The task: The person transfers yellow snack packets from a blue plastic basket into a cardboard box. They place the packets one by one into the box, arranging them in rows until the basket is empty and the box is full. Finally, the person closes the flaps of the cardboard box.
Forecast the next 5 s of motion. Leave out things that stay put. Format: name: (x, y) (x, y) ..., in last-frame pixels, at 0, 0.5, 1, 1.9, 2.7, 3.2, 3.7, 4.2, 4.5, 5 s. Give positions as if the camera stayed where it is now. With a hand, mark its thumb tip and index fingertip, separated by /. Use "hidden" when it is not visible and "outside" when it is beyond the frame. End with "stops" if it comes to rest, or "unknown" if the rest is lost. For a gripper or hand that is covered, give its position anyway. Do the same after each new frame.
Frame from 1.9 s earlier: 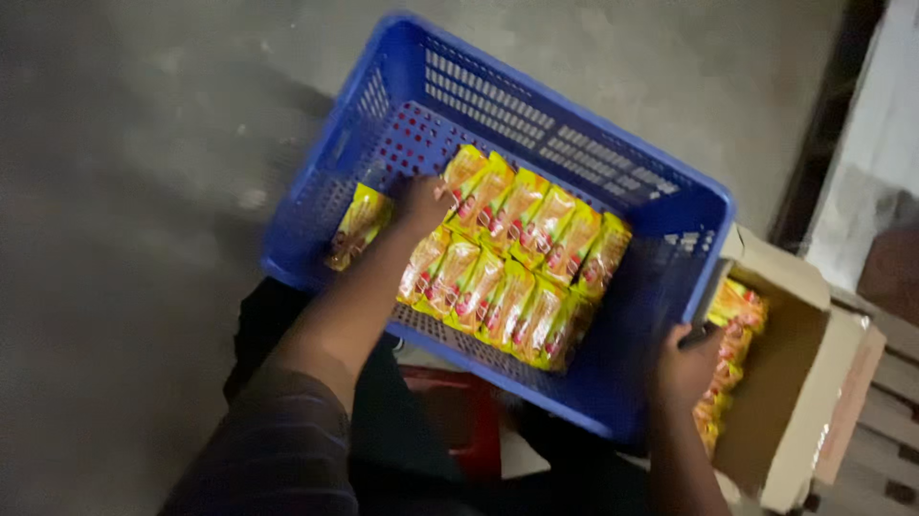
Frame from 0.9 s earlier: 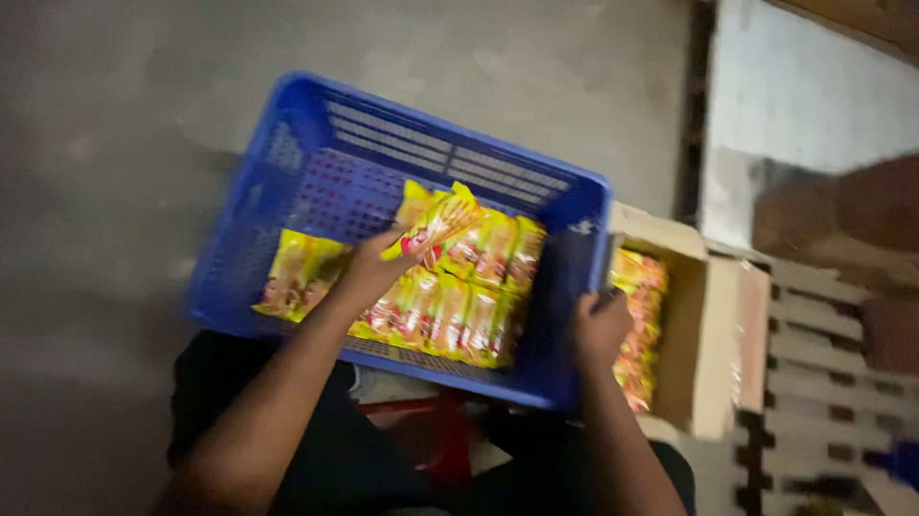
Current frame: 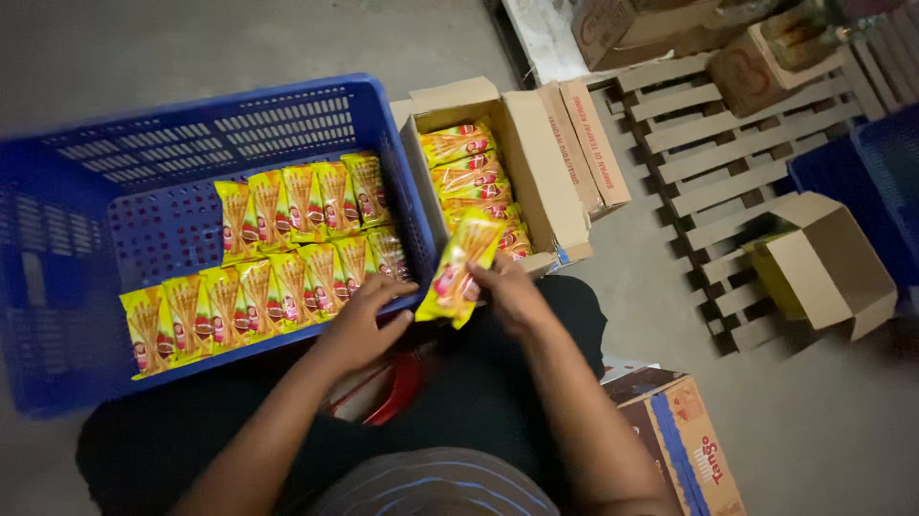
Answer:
yellow snack packet: (461, 267) (464, 172) (459, 172) (467, 164) stops
yellow snack packet: (237, 218) (237, 218) (237, 218) (237, 218) (237, 218) (237, 218) (237, 218) (232, 197) (220, 163) (353, 256)
left hand: (409, 315)/(418, 285) (391, 292)/(389, 298) (390, 292)/(386, 303) (391, 291)/(382, 303) (387, 291)/(385, 287) (265, 233)/(273, 233) (247, 234)/(236, 235) (250, 224)/(241, 222) (240, 202)/(240, 207) (336, 267)/(342, 274)
right hand: (462, 264)/(460, 257) (494, 193)/(477, 175) (460, 182)/(452, 172) (428, 179)/(484, 157) (408, 209)/(437, 192) (415, 212)/(443, 190) (419, 214)/(443, 200) (420, 210)/(443, 198) (414, 211)/(440, 195) (419, 217)/(434, 199)

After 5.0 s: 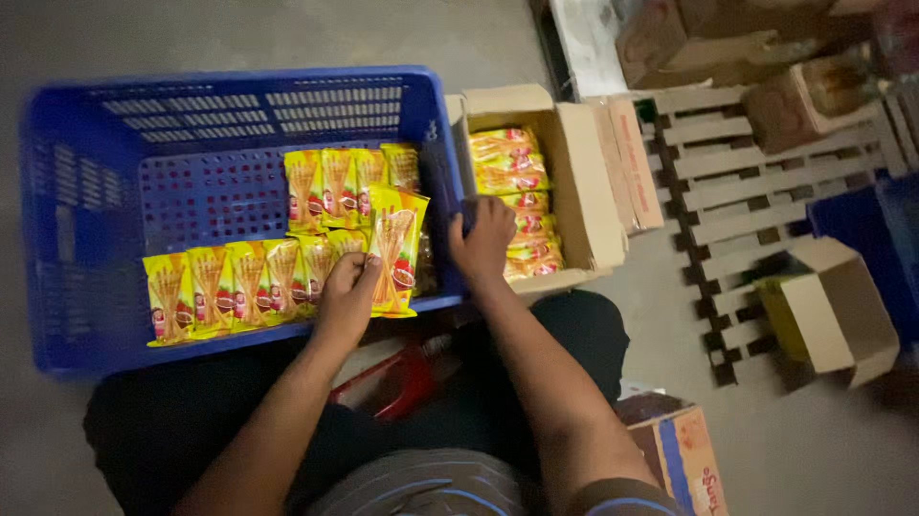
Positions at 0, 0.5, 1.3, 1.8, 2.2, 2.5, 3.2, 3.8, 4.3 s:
yellow snack packet: (395, 251) (462, 272) (506, 197) (506, 202) (517, 197) stops
left hand: (373, 259)/(377, 267) (446, 286)/(444, 289) (422, 288)/(417, 296) (421, 291)/(416, 297) (419, 291)/(413, 301) (423, 290)/(415, 297) (418, 287)/(413, 300) (368, 240)/(372, 251) (297, 197)/(291, 206)
right hand: (458, 218)/(475, 202) (457, 271)/(456, 267) (523, 198)/(513, 201) (493, 213)/(540, 186) (473, 214)/(524, 189) (475, 213)/(523, 187) (449, 228)/(478, 200) (457, 226)/(481, 205) (458, 227)/(481, 211)

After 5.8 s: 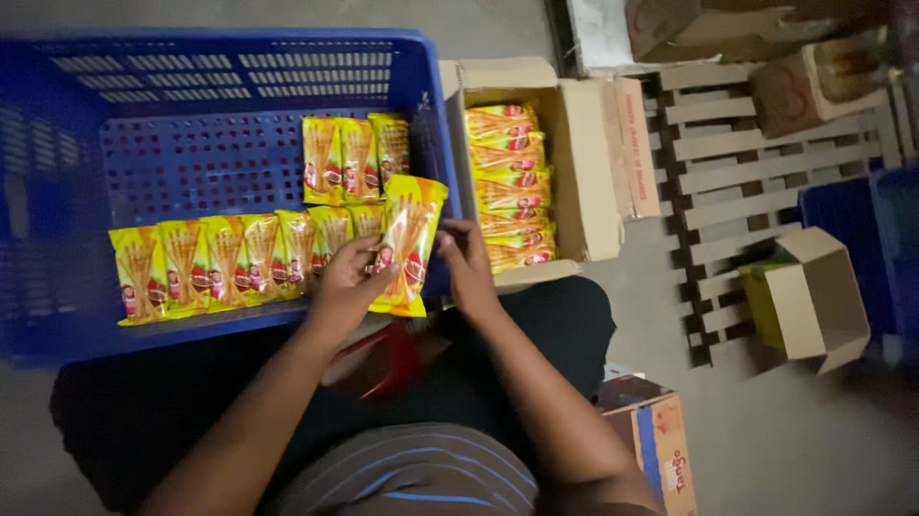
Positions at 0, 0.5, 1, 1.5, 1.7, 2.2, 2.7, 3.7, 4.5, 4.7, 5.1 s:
yellow snack packet: (408, 244) (498, 271) (511, 214) (510, 205) (518, 205) stops
left hand: (399, 269)/(381, 240) (411, 276)/(413, 261) (388, 272)/(383, 272) (393, 267)/(387, 276) (394, 269)/(386, 276) (396, 271)/(388, 276) (390, 267)/(384, 275) (341, 229)/(339, 229) (323, 187)/(321, 193) (328, 181)/(323, 181) (346, 179)/(336, 180)
right hand: (447, 237)/(444, 226) (502, 259)/(502, 252) (516, 211)/(511, 212) (499, 221)/(498, 206) (491, 219)/(539, 190) (467, 228)/(528, 194) (477, 218)/(522, 186) (448, 232)/(466, 200) (455, 231)/(473, 206) (454, 232)/(472, 205) (448, 232)/(465, 204)

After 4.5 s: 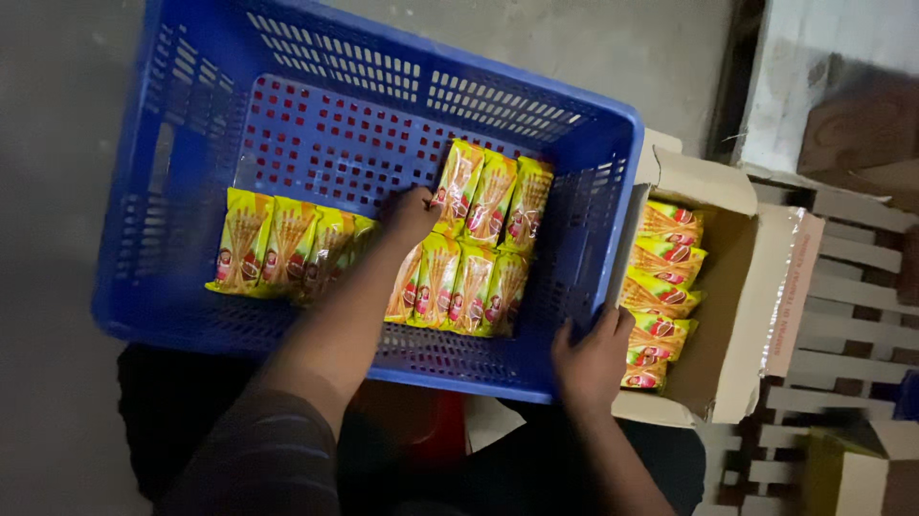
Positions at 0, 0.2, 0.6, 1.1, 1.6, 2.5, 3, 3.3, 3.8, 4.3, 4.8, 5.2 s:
yellow snack packet: (457, 186) (458, 183) (509, 246) (560, 405) (660, 446) (651, 360) (653, 364) (647, 362) (640, 354) (648, 369) stops
left hand: (438, 206)/(432, 210) (445, 201)/(439, 199) (491, 246)/(477, 238) (513, 381)/(502, 357) (515, 400)/(519, 377) (480, 364)/(477, 350) (484, 367)/(475, 353) (484, 367)/(476, 356) (486, 368)/(477, 356) (482, 362)/(471, 351) (453, 367)/(451, 365) (272, 201)/(279, 199)
right hand: (571, 328)/(602, 310) (568, 326)/(600, 308) (566, 331)/(597, 309) (576, 363)/(581, 342) (641, 419)/(664, 392) (623, 356)/(614, 345) (589, 369)/(662, 357) (591, 369)/(653, 346) (590, 349)/(649, 342) (608, 342)/(655, 334) (553, 328)/(612, 297) (559, 349)/(605, 314)

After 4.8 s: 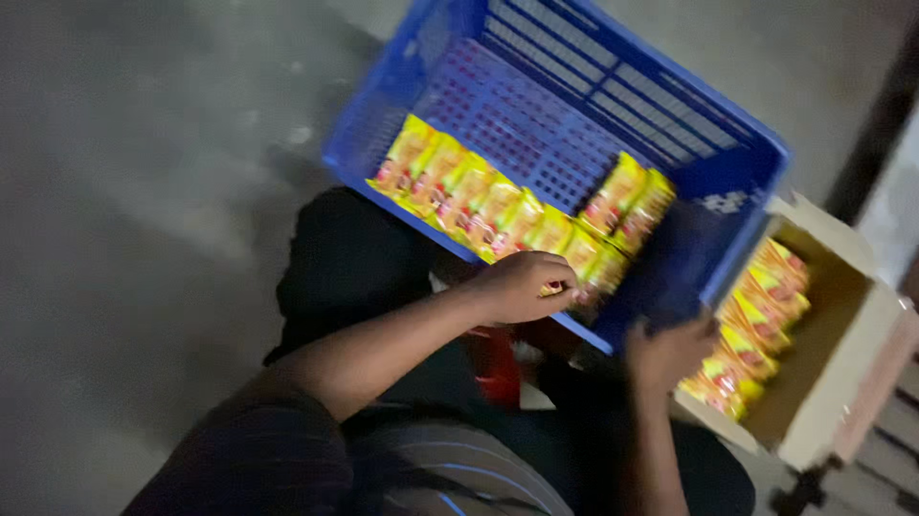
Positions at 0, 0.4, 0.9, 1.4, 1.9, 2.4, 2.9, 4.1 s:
yellow snack packet: (402, 156) (402, 156) (415, 162) (429, 169) (513, 212) (637, 348) (689, 395) (794, 277)
left hand: (574, 294)/(570, 295) (469, 128)/(471, 130) (439, 168)/(449, 153) (429, 169)/(427, 162) (504, 210)/(486, 209) (621, 325)/(605, 321) (655, 382)/(652, 362) (588, 354)/(574, 332)
right hand: (641, 323)/(712, 307) (648, 336)/(702, 317) (636, 319)/(691, 308) (649, 335)/(702, 310) (648, 325)/(702, 312) (648, 391)/(689, 369) (698, 405)/(706, 393) (749, 260)/(817, 296)

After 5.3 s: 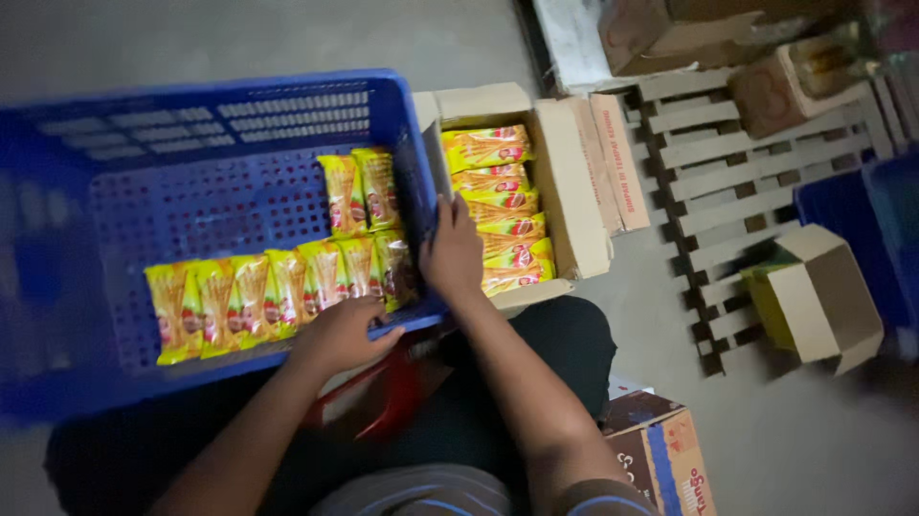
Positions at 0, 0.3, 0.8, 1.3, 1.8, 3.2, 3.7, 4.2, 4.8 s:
yellow snack packet: (174, 311) (174, 311) (174, 311) (174, 311) (174, 316) (521, 229) (492, 177) stops
left hand: (398, 333)/(383, 326) (383, 318)/(381, 319) (215, 294)/(210, 288) (190, 289)/(190, 254) (192, 287)/(167, 271) (399, 321)/(384, 315) stops
right hand: (427, 243)/(441, 196) (438, 236)/(451, 195) (447, 232)/(457, 197) (442, 232)/(447, 200) (445, 229)/(452, 200) (523, 230)/(525, 219) (487, 176)/(487, 172) (454, 179)/(515, 169) (449, 180)/(518, 165)

